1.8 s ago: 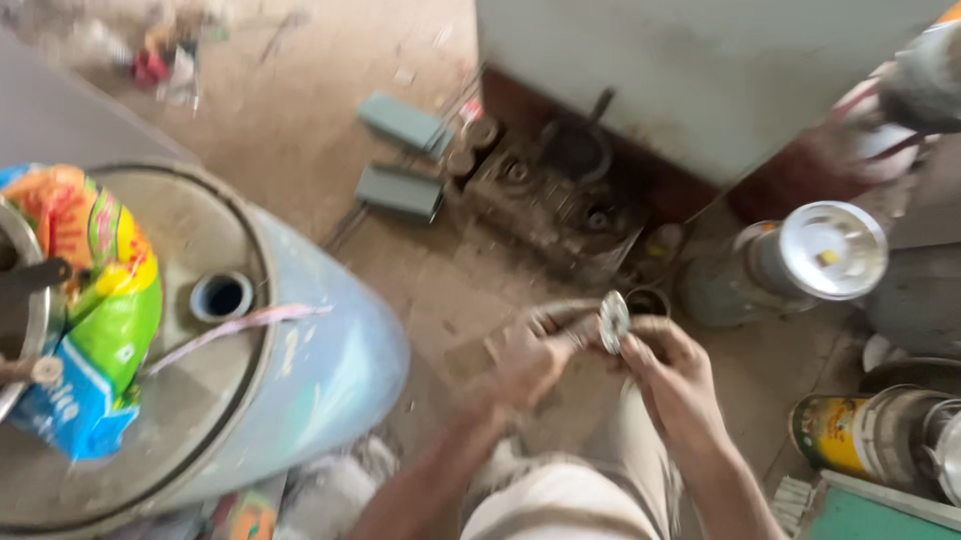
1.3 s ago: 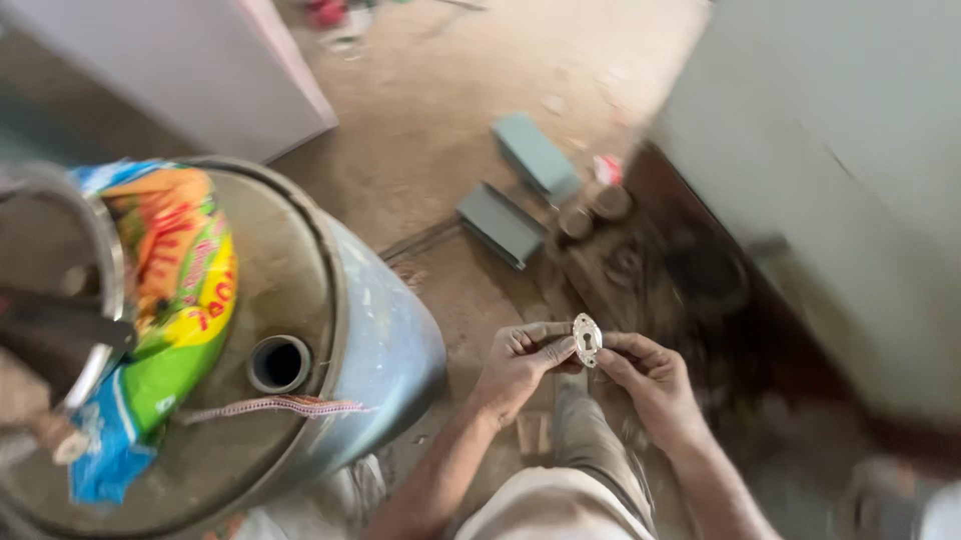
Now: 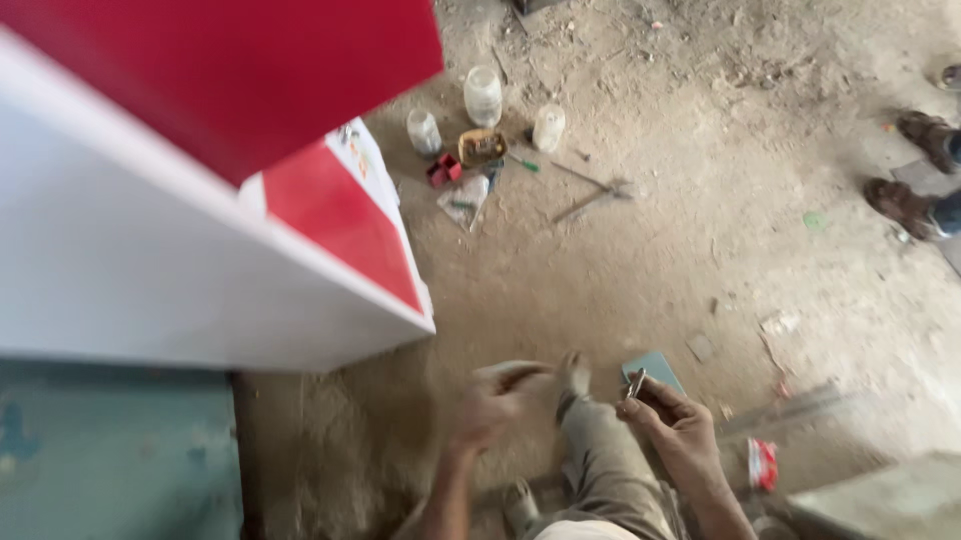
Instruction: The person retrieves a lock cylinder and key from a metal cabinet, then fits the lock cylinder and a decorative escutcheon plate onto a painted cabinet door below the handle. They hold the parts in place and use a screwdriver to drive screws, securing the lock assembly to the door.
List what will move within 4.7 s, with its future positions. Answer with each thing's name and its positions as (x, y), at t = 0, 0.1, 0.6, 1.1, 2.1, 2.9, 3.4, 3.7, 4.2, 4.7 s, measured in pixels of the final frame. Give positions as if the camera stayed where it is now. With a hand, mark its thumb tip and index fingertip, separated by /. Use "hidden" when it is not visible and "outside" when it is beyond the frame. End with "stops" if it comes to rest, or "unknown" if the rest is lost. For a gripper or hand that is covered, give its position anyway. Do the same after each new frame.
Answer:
oval chrome keyhole plate: (635, 386) (620, 332) (495, 71) (459, 111) (389, 183) (397, 205) (382, 211) (381, 203) (370, 201) (372, 201)
metal keys on a ring: hidden hidden (472, 211) (472, 211) (472, 211) (466, 223) (456, 214) (435, 207) (387, 162) (391, 174)
left hand: (534, 389)/(536, 380) (494, 348)/(491, 345) (528, 292)/(517, 298) (527, 263)/(523, 274) (399, 186)/(377, 176) (410, 205)/(386, 205) (394, 212)/(373, 210) (392, 204)/(373, 203) (380, 199)/(363, 201) (381, 202)/(364, 200)
right hand: (629, 407)/(632, 381) (621, 340)/(616, 320) (505, 77)/(493, 76) (465, 111)/(458, 115) (393, 186)/(385, 183) (464, 231)/(458, 237) (453, 230)/(445, 231) (433, 211)/(439, 214) (391, 163)/(388, 168) (394, 186)/(392, 186)

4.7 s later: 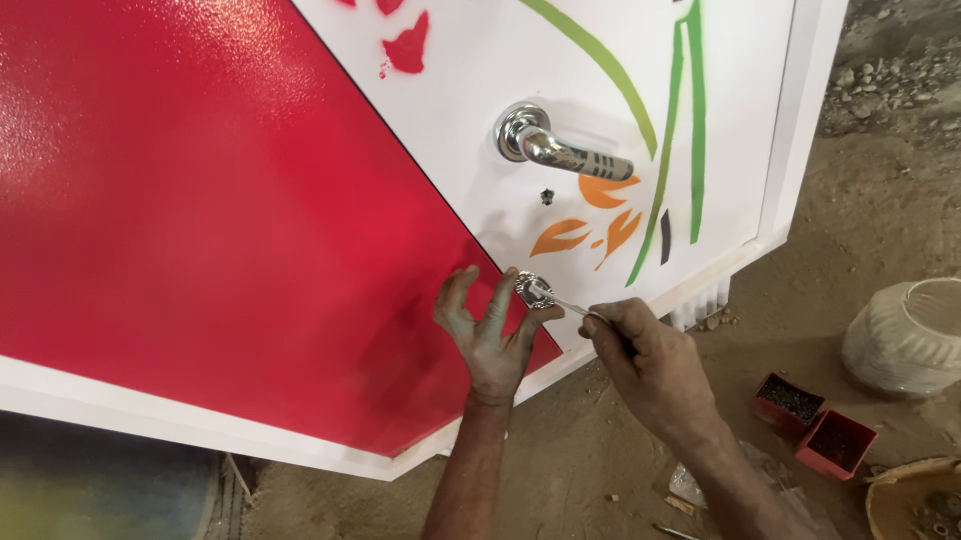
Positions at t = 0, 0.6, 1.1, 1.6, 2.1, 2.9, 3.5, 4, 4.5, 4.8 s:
oval chrome keyhole plate: (535, 291) (554, 209) (540, 200) (540, 196) (532, 191) (532, 188) (531, 186) (532, 183) (527, 185) (520, 186)
metal keys on a ring: (583, 312) (582, 232) (562, 217) (559, 212) (554, 205) (545, 208) (550, 213) (546, 203) (546, 212) (542, 216)
left hand: (558, 311)/(512, 275) (572, 226)/(544, 182) (554, 209)/(525, 172) (556, 207)/(521, 171) (540, 198)/(509, 168) (533, 197)/(507, 169) (535, 195)/(509, 163) (532, 189)/(512, 162) (517, 196)/(506, 163) (522, 198)/(504, 168)
right hand: (592, 328)/(602, 323) (576, 244)/(590, 243) (558, 230)/(572, 229) (556, 228)/(567, 228) (551, 221)/(553, 215) (545, 219)/(558, 224) (547, 218)/(559, 219) (538, 205)/(550, 216) (528, 221)/(552, 185) (525, 203)/(543, 178)

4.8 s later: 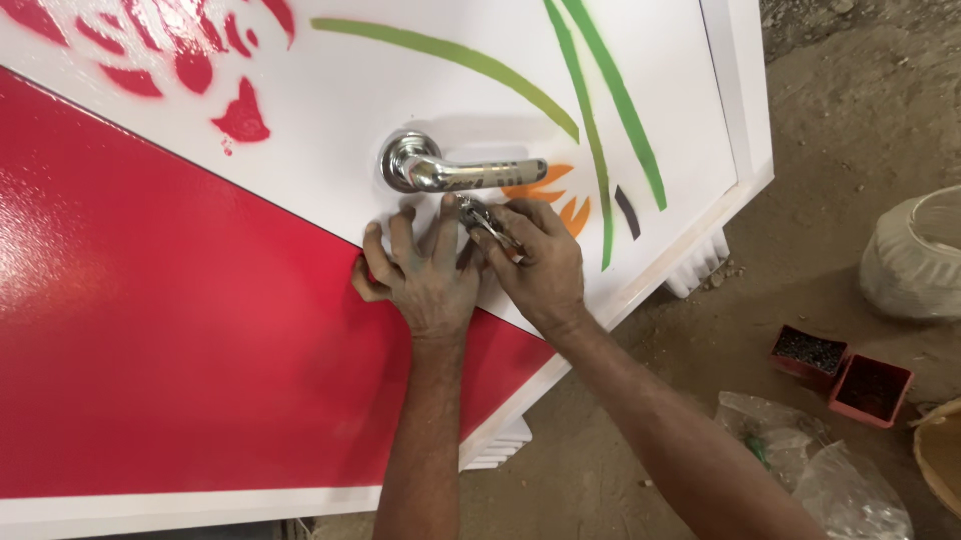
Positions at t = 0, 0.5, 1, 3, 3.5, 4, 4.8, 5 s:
short green-handled screwdriver: (755, 447) (755, 447) (755, 447) (755, 447) (755, 447) (706, 441) (588, 428) (545, 208)
crumpled clear plastic bag: (848, 495) (848, 495) (848, 495) (848, 495) (848, 495) (780, 454) (830, 246) (826, 377)
left hand: (476, 220)/(447, 196) (486, 229)/(452, 197) (489, 239)/(428, 214) unknown
right hand: (473, 231)/(487, 199) (475, 235)/(486, 208) (477, 235)/(490, 212) (772, 359)/(766, 344) outside (746, 486)/(739, 457) (629, 416)/(631, 427) (583, 234)/(574, 232)

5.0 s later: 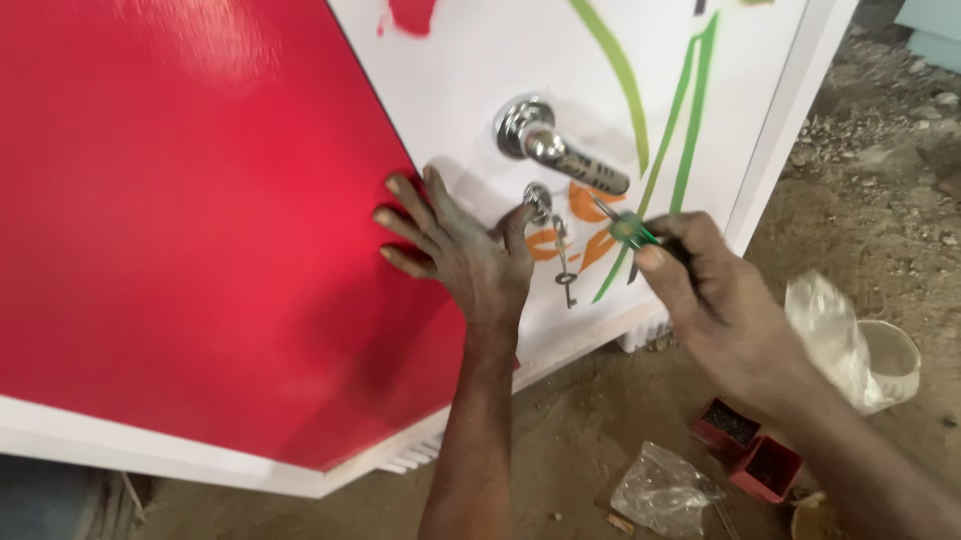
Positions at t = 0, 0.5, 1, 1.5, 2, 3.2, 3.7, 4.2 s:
short green-handled screwdriver: (631, 229) (575, 214) (574, 209) (567, 205) (563, 199) (571, 198) (559, 195) (561, 185)
left hand: (532, 192)/(415, 164) (531, 206)/(418, 173) (532, 199)/(425, 170) (540, 193)/(435, 167) (541, 198)/(446, 173) (541, 225)/(532, 179) (547, 204)/(535, 159) (553, 202)/(531, 153)
right hand: (653, 264)/(633, 260) (586, 236)/(584, 216) (588, 232)/(584, 194) (581, 237)/(601, 211) (590, 224)/(588, 200) (594, 219)/(602, 209) (568, 206)/(577, 200) (577, 207)/(579, 192)

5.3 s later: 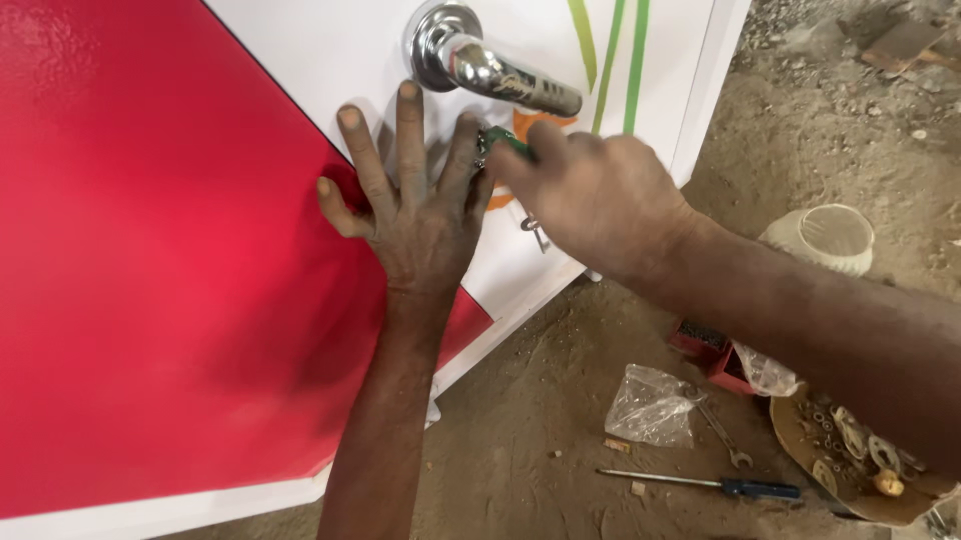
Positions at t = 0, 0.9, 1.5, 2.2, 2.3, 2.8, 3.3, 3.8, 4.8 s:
short green-handled screwdriver: (502, 143) (542, 157) (570, 167) (534, 202) (533, 200) (532, 189) (524, 197) (526, 181) (530, 196)
left hand: (493, 161)/(465, 101) (474, 143)/(370, 84) (483, 134)/(331, 86) (477, 147)/(345, 99) (474, 145)/(343, 103) (479, 138)/(342, 96) (466, 142)/(336, 96) (468, 146)/(338, 104) (461, 171)/(474, 120)
right hand: (556, 170)/(539, 139) (524, 178)/(526, 150) (576, 185)/(575, 176) (545, 223)/(546, 209) (542, 223)/(543, 209) (529, 211)/(529, 200) (519, 210)/(514, 186) (527, 188)/(525, 183) (532, 218)/(543, 202)

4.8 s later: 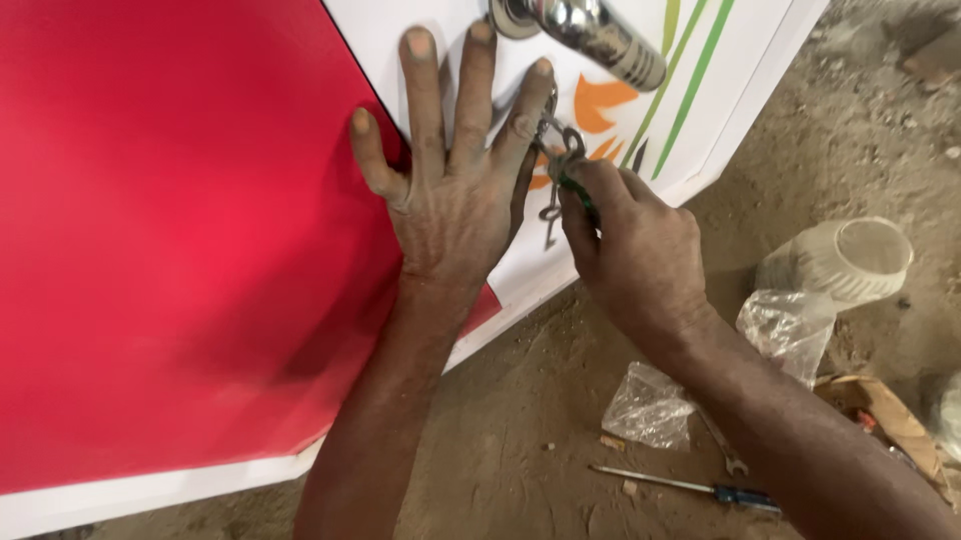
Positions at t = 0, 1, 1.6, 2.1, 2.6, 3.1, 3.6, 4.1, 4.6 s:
oval chrome keyhole plate: (545, 114) (534, 116) (533, 117) (538, 117) (535, 119) (532, 117) (528, 121) (521, 117) (538, 121)
left hand: (498, 139)/(525, 81) (516, 148)/(508, 76) (516, 156)/(505, 90) (521, 142)/(509, 84) (520, 152)/(503, 90) (520, 151)/(502, 93) (511, 145)/(499, 87) (525, 146)/(489, 84) (548, 128)/(527, 74)
right hand: (570, 202)/(582, 185) (559, 191)/(564, 172) (570, 193)/(568, 181) (573, 162)/(584, 162) (580, 181)/(577, 186) (573, 181)/(577, 188) (556, 178)/(568, 174) (561, 168)/(569, 182) (596, 174)/(585, 190)

